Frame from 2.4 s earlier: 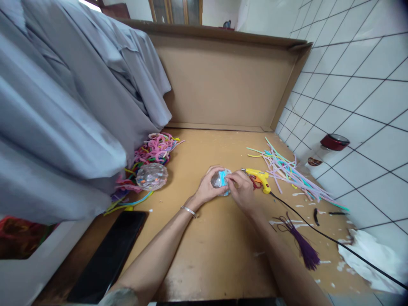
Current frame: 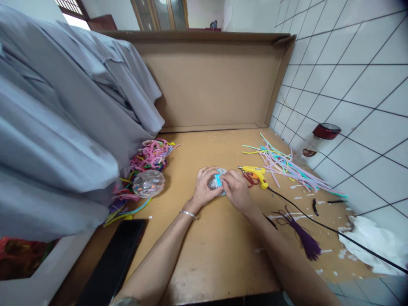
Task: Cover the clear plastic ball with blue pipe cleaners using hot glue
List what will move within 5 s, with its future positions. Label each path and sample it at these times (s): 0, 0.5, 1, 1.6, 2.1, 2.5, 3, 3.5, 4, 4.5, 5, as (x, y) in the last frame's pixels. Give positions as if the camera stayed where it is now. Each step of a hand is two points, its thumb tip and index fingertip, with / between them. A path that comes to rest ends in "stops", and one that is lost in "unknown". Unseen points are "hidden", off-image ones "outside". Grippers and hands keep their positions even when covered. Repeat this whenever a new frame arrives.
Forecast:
left hand: (223, 187)/(220, 174) (224, 187)/(218, 172) (225, 187)/(221, 175) (228, 196)/(221, 174) (226, 192)/(221, 174) stops

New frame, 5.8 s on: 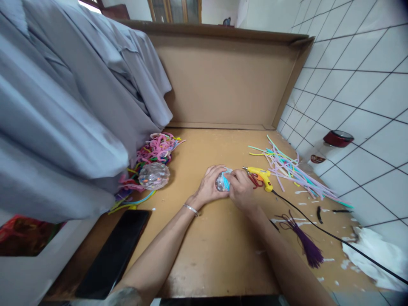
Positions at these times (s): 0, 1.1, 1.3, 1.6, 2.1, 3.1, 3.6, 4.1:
right hand: (232, 180)/(223, 176) (234, 182)/(222, 175) (237, 182)/(226, 172) (236, 174)/(232, 167) (234, 170)/(226, 170) (232, 172)/(225, 171) (229, 176)/(227, 171) (230, 176)/(229, 171)

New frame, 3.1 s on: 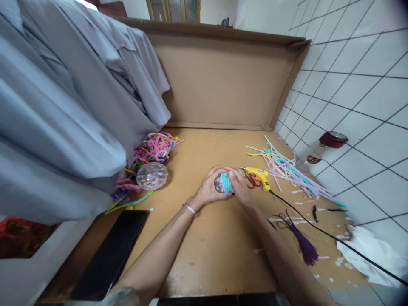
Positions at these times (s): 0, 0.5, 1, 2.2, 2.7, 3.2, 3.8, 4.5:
right hand: (231, 172)/(223, 171) (227, 175)/(225, 171) (228, 176)/(227, 171) (234, 169)/(226, 174) (228, 177)/(226, 174) (228, 179)/(226, 174) stops

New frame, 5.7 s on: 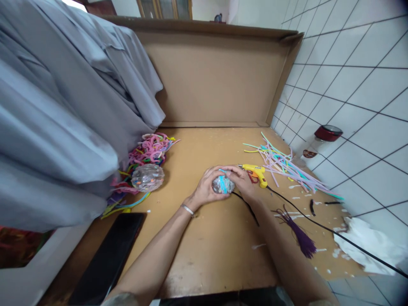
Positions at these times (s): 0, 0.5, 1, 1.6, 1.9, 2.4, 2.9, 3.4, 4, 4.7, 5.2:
left hand: (229, 196)/(226, 175) (229, 196)/(227, 176) (230, 197)/(227, 177) (229, 198)/(227, 177) (230, 198)/(226, 178) (229, 195)/(225, 176) (228, 193)/(225, 175) (229, 194)/(225, 175) (228, 192)/(225, 174) (225, 188)/(220, 172) (225, 187)/(219, 170)
right hand: (226, 172)/(221, 170) (223, 177)/(222, 171) (225, 179)/(223, 171) (231, 166)/(222, 173) (230, 167)/(220, 172) (231, 167)/(220, 171) (228, 171)/(220, 170) (227, 168)/(221, 172) (225, 172)/(220, 172) (292, 159)/(296, 158) unknown

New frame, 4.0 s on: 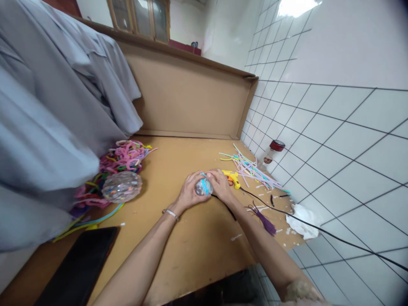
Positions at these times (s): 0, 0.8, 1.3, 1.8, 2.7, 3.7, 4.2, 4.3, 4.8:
long blue pipe cleaner: hidden hidden hidden hidden hidden (221, 204) (214, 221) stops
right hand: (206, 175)/(202, 176) (257, 164)/(259, 163) unknown

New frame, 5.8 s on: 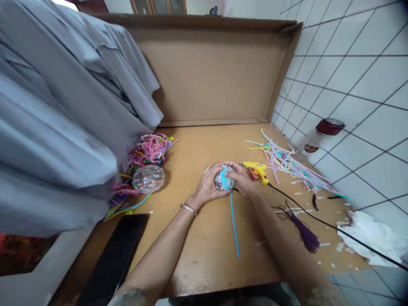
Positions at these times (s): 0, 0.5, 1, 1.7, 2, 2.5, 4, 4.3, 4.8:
right hand: (224, 174)/(225, 165) (224, 174)/(225, 165) (224, 173)/(223, 164) (224, 172)/(223, 164) (222, 174)/(223, 164) (222, 174)/(224, 165) (225, 173)/(224, 164) (229, 167)/(225, 163) (228, 164)/(220, 168)

